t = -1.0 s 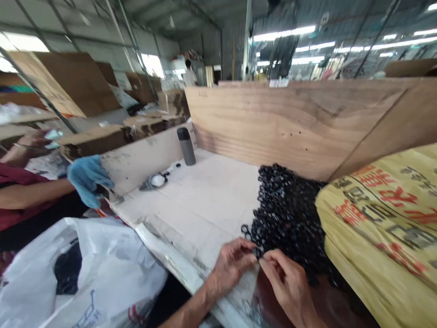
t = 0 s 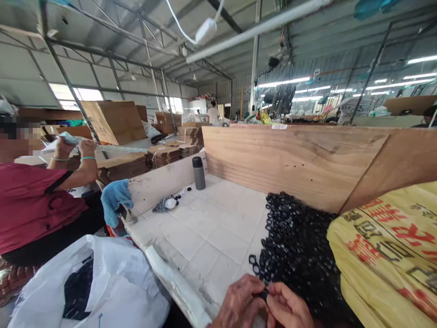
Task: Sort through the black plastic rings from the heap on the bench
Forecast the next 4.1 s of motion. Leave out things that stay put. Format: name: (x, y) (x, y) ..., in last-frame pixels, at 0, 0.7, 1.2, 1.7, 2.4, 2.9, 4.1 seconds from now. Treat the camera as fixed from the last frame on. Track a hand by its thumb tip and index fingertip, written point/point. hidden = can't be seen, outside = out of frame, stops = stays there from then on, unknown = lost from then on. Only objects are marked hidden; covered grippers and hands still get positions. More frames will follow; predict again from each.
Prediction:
black plastic ring: (264, 293) (215, 254) stops
black plastic ring: hidden hidden (264, 295) (264, 285) (268, 283) stops
left hand: (265, 304)/(269, 300) (269, 296)/(270, 286) (267, 297)/(268, 299) (268, 293)/(268, 280) stops
right hand: (265, 288)/(264, 299) (298, 302)/(289, 293) (301, 309)/(301, 303) (291, 299)/(288, 296) (280, 291)/(275, 280) (277, 289)/(272, 282) (275, 288)/(272, 282)

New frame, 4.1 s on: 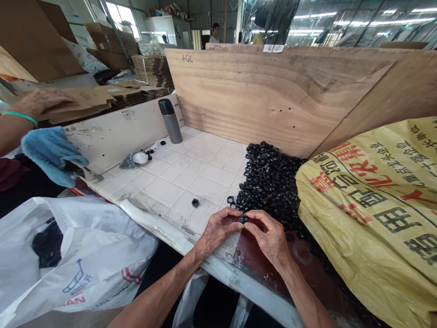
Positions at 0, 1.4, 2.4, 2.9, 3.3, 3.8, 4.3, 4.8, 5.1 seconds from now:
black plastic ring: (243, 219) hidden (244, 218) (244, 218) (243, 220) (216, 211) (194, 203) stops

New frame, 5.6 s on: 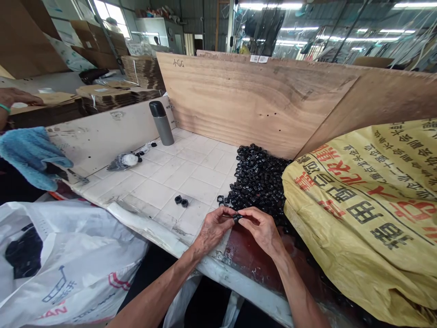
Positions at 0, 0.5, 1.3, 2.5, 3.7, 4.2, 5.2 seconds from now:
black plastic ring: (236, 217) (233, 216) (235, 215) (235, 215) (221, 233) (190, 205) (190, 205)
black plastic ring: hidden hidden hidden hidden hidden (226, 207) (221, 216)
left hand: (237, 220)/(236, 216) (233, 215)/(230, 214) (237, 220)/(236, 214) (236, 219)/(236, 213) (216, 232)/(223, 228) (222, 211)/(226, 205) (218, 217)/(224, 214)
right hand: (242, 219)/(239, 215) (239, 220)/(238, 216) (240, 217)/(237, 214) (240, 217)/(240, 222) (227, 227)/(229, 236) (236, 224)/(230, 209) (234, 223)/(234, 222)

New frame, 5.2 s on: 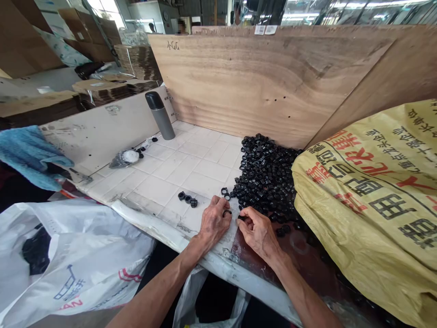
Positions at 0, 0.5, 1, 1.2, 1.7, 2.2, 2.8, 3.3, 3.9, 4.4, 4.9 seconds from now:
black plastic ring: (227, 212) (232, 217) (233, 214) (236, 215) (237, 216) (237, 215) (237, 216) (237, 214) (239, 218) (234, 222) (216, 217)
left hand: (224, 213)/(230, 209) (227, 222)/(233, 208) (236, 220)/(236, 209) (237, 220)/(237, 212) (238, 222)/(238, 212) (239, 222)/(239, 213) (238, 221)/(239, 213) (237, 218)/(237, 210) (237, 223)/(243, 215) (234, 224)/(236, 216) (224, 204)/(226, 197)
right hand: (241, 220)/(241, 218) (242, 218)/(243, 211) (242, 217)/(239, 214) (243, 216)/(238, 212) (243, 217)/(241, 213) (245, 215)/(241, 211) (244, 217)/(240, 219) (243, 217)/(246, 229) (241, 216)/(242, 221) (241, 217)/(241, 220) (245, 216)/(239, 209)

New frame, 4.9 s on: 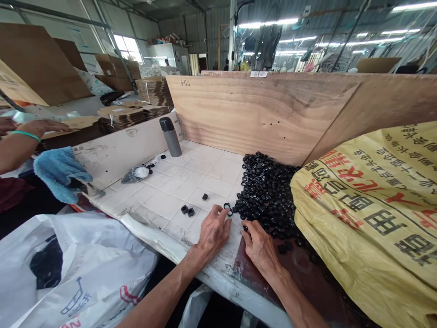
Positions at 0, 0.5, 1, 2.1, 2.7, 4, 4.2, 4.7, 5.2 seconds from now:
black plastic ring: (219, 232) (203, 228) stops
black plastic ring: (229, 212) (229, 222) (236, 228) (241, 225) stops
left hand: (226, 219)/(229, 212) (229, 227)/(233, 220) (234, 235)/(238, 224) (240, 233)/(241, 225) (242, 231)/(240, 226) (238, 225)/(240, 221) (239, 227)/(239, 223) stops

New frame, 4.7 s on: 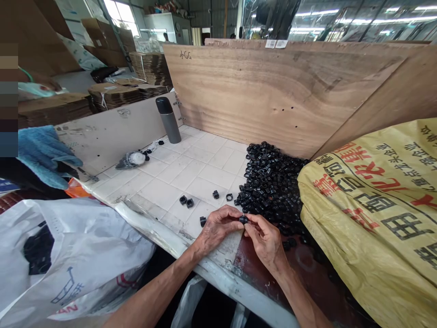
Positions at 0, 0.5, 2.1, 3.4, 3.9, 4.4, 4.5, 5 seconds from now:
left hand: (244, 226)/(241, 218) (245, 226)/(241, 219) (241, 224)/(240, 219) (243, 225)/(242, 223) (242, 228)/(245, 224) (243, 232)/(250, 229) (244, 227)/(247, 222) (243, 222)/(244, 220)

